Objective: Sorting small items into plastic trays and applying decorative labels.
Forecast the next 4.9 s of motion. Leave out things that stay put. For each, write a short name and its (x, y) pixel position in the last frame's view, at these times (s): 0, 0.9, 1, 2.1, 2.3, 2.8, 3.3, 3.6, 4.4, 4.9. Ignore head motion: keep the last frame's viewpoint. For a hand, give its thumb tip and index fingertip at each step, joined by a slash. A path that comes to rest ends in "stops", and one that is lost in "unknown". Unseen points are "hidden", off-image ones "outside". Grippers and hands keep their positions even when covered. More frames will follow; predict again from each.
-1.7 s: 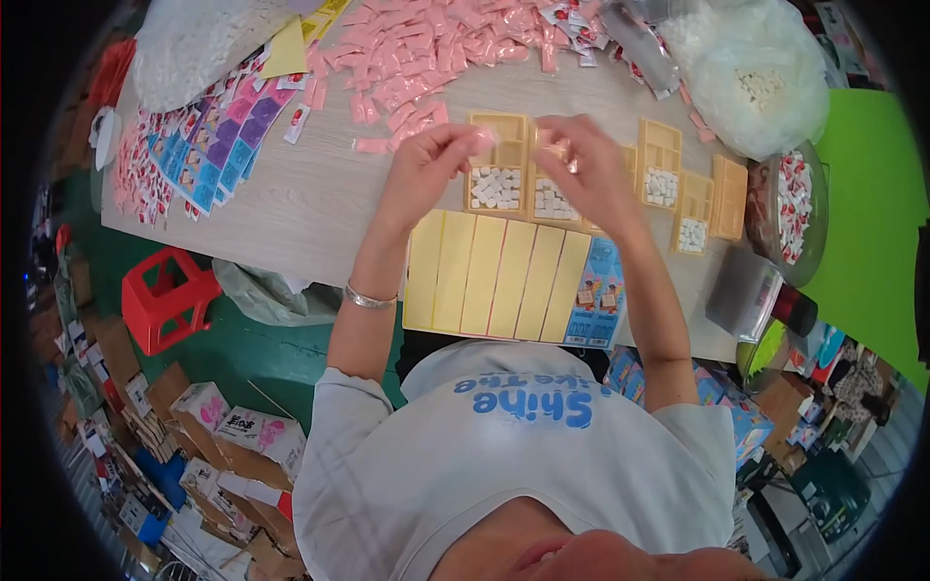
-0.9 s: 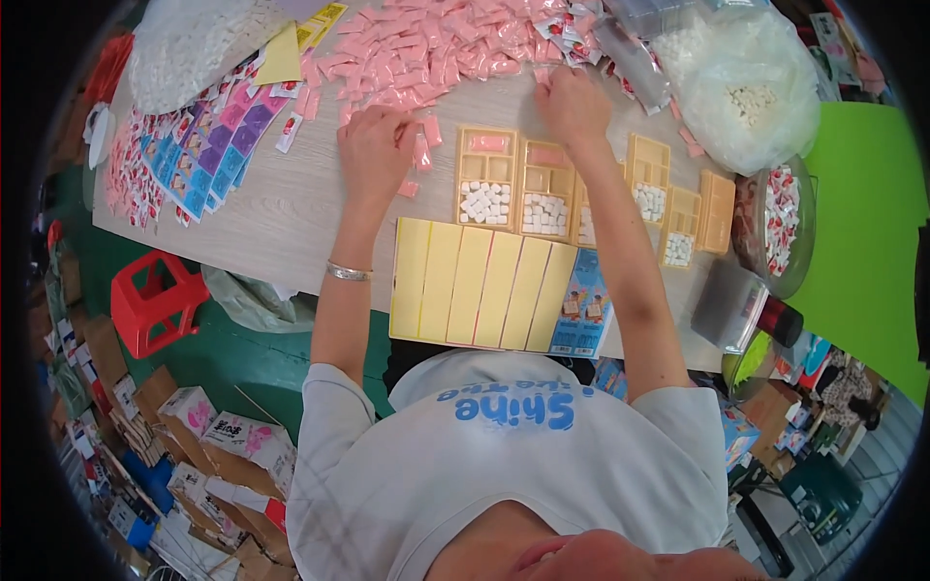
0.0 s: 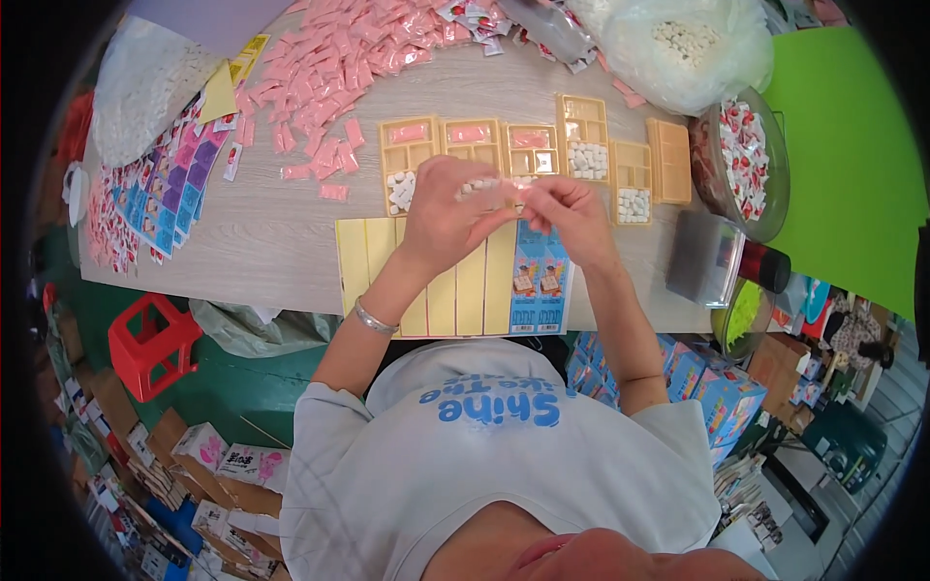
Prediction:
tan plastic tray with white candies: (584, 139) (584, 139) (584, 139) (584, 145) (589, 158) (588, 167) stops
small pink packet: (519, 189) (585, 132) stops
bunch of small yellow sticks: hidden hidden hidden hidden hidden hidden hidden (779, 318) (443, 208) (408, 213)
left hand: (514, 210)/(511, 191) (420, 63)/(419, 52) (421, 67)/(419, 56) (602, 182)/(593, 129) (608, 194)/(602, 140) (504, 257)/(495, 204) (483, 304)/(480, 253) (498, 281)/(494, 238) (412, 184)/(449, 164) (392, 195)/(411, 161)
right hand: (527, 195)/(515, 195) (485, 53)/(483, 47) (478, 46)/(477, 41) (641, 149)/(648, 154) (636, 158)/(642, 161) (753, 310)/(757, 324) (752, 302)/(751, 305) (782, 317)/(780, 317) (500, 149)/(494, 137) (433, 145)/(428, 128)

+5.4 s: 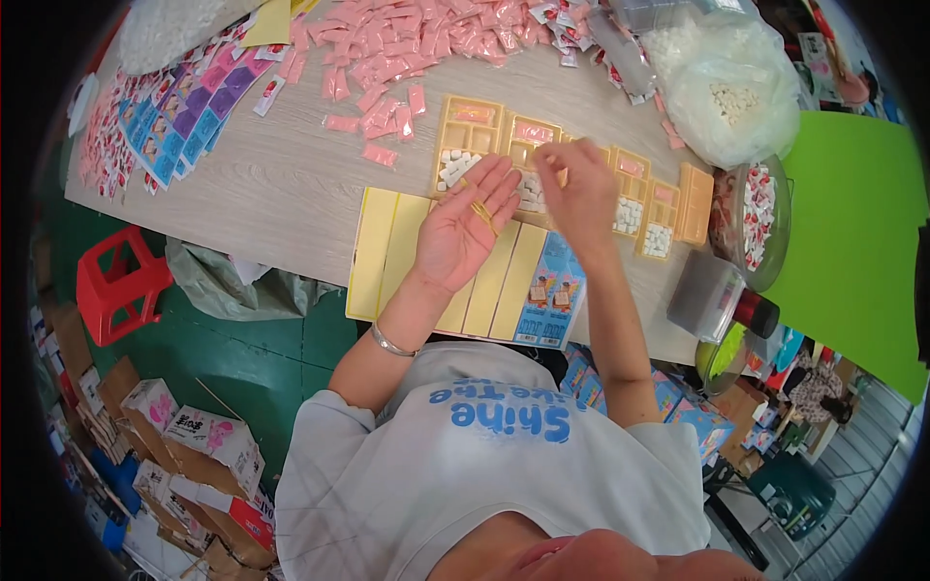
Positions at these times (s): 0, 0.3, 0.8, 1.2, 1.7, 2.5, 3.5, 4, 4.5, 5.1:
bunch of small yellow sticks: (481, 209) (494, 204) (519, 219) (544, 219) hidden hidden hidden hidden hidden hidden
strawberry print sachet: hidden hidden hidden hidden hidden hidden hidden hidden (602, 141) (644, 177)
left hand: (471, 180)/(499, 157) (434, 164)/(511, 149) (458, 171)/(535, 163) (480, 166)/(555, 159) (529, 187)/(583, 187) (610, 211)/(604, 159) (628, 251)/(631, 192) (614, 236)/(617, 171) (595, 158)/(591, 161) (583, 170)/(581, 169)
right hand: (534, 160)/(537, 157) (538, 168)/(539, 159) (575, 171)/(584, 169) (587, 208)/(587, 197) (644, 174)/(647, 166) (723, 341)/(721, 348) (677, 201)/(672, 198) (648, 133)/(647, 124) (623, 151)/(628, 148) (651, 184)/(642, 186)

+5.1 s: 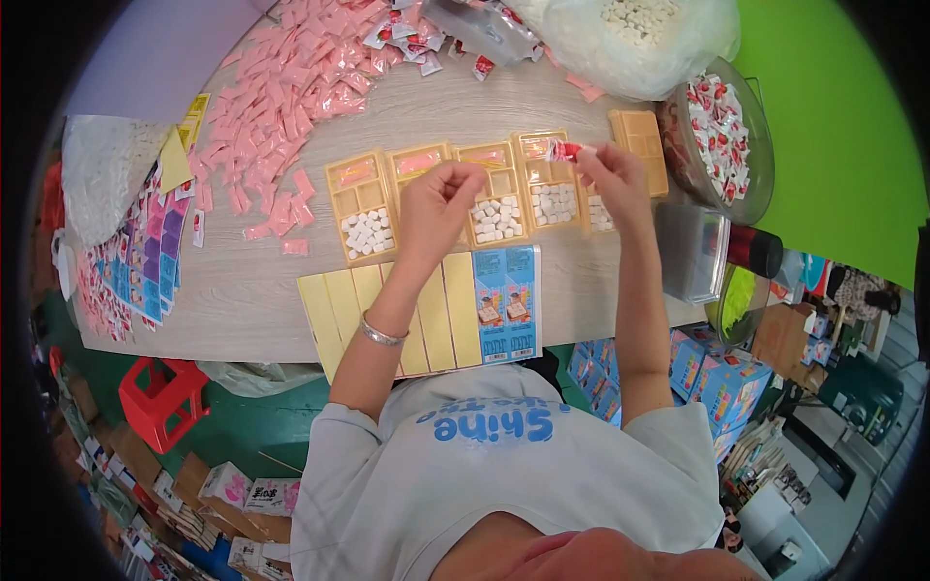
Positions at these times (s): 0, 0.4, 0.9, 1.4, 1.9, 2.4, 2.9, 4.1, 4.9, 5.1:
strawberry print sachet: (562, 151) (542, 144) stops
strawberry print sachet: (482, 67) (484, 66) (510, 132) (602, 154) hidden hidden hidden (600, 159) stops
strawberry print sachet: hidden hidden hidden hidden hidden hidden (541, 62) (474, 195) (424, 157) (421, 159)
strawberry print sachet: hidden hidden hidden hidden hidden hidden hidden (430, 219) (371, 221) (393, 236)
left hand: (481, 178)/(482, 177) (489, 84)/(477, 75) (508, 143)/(500, 126) (501, 167)/(497, 165) (565, 189)/(543, 137) (504, 86)/(498, 82) (497, 77)/(491, 74) (450, 200)/(453, 204) (368, 223)/(371, 205) (385, 241)/(382, 225)
right hand: (570, 156)/(564, 161) (538, 116)/(541, 106) (529, 126)/(524, 116) (611, 152)/(606, 155) (562, 113)/(569, 96) (550, 69)/(556, 71) (543, 69)/(552, 70) (469, 207)/(466, 188) (440, 147)/(457, 140) (437, 191)/(446, 185)

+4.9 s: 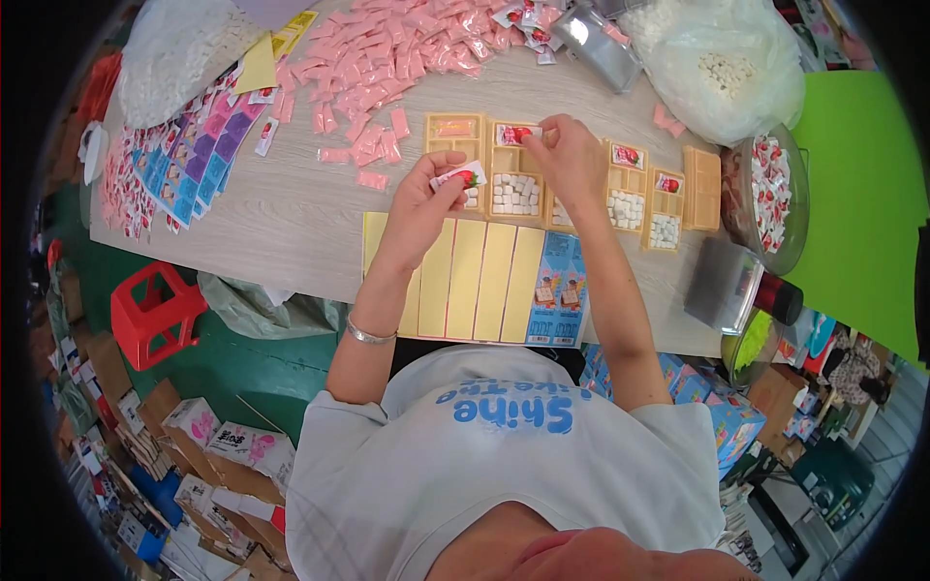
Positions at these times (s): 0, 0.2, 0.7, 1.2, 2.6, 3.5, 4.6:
strawberry print sachet: (458, 177) (477, 197) (557, 158) (570, 157) stops
strawberry print sachet: hidden hidden hidden hidden (446, 127) hidden (465, 136)
clear plastic lid: hidden hidden hidden hidden hidden (739, 293) (759, 317)
left hand: (459, 177)/(465, 161) (472, 197)/(472, 182) (500, 168)/(496, 148) (535, 195)/(514, 133) (466, 164)/(453, 124) (487, 183)/(472, 119) (661, 299)/(677, 244)
right hand: (537, 130)/(551, 129) (534, 166)/(541, 164) (569, 164)/(567, 167) (560, 102)/(577, 100) (473, 127)/(485, 125) (727, 290)/(729, 287) (761, 332)/(750, 332)

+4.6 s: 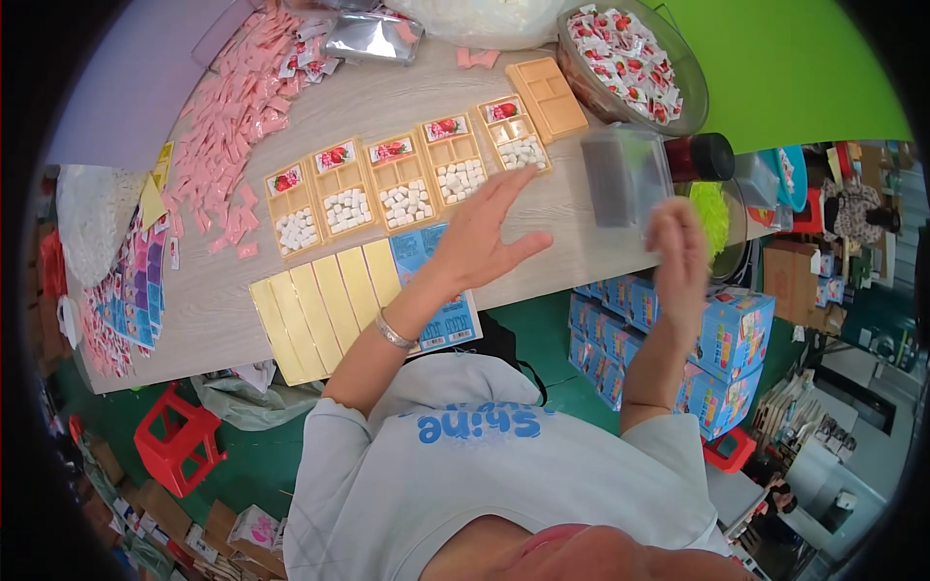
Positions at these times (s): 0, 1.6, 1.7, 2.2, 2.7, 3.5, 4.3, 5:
tan plastic tray with white candies: (513, 137) (524, 217) (526, 217) (525, 220) (535, 211) stops
clear plastic lid: (650, 182) (525, 218) (527, 217) (525, 221) (535, 210) stops
clear plastic lid: hidden hidden hidden hidden (648, 178) (652, 171) (446, 170) (346, 94)
left hand: (537, 227)/(524, 163) (537, 257)/(547, 221) (529, 256)/(538, 218) (546, 257)/(550, 213) (500, 292)/(492, 244) (619, 230)/(635, 190) (444, 194)/(447, 191) (345, 119)/(310, 93)
right hand: (674, 200)/(665, 209) (550, 237)/(565, 226) (551, 239)/(562, 229) (597, 221)/(611, 206) (640, 189)/(639, 190) (659, 165)/(653, 173) (469, 176)/(462, 188) (462, 210)/(457, 210)

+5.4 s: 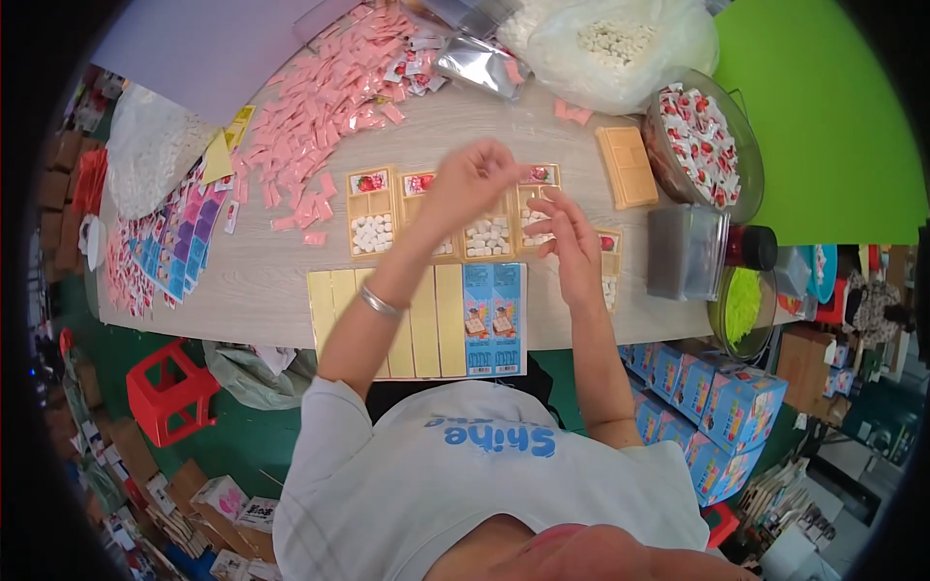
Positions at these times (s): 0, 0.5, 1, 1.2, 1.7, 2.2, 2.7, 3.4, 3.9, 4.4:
tan plastic tray with white candies: (539, 208) (536, 205) (540, 197) (545, 190) stops
clear plastic lid: (523, 182) (535, 201) (540, 197) (545, 190) stops
clear plastic lid: hidden hidden hidden (702, 246) (696, 244) (698, 247) (726, 247) (484, 212) (493, 205) (493, 204)
left hand: (520, 167)/(505, 175) (517, 209)/(499, 166) (575, 237)/(569, 180) (583, 234)/(573, 173) (620, 282)/(629, 242) (667, 290)/(695, 264) (648, 277)/(664, 253) (514, 227)/(500, 180) (543, 241)/(516, 182) (589, 289)/(585, 230)
right hand: (554, 212)/(544, 205) (554, 207)/(566, 202) (697, 247)/(706, 240) (683, 252)/(685, 249) (688, 251)/(683, 257) (697, 247)/(691, 258) (737, 281)/(720, 288) (525, 229)/(536, 217) (690, 258)/(694, 254) (704, 271)/(700, 274)

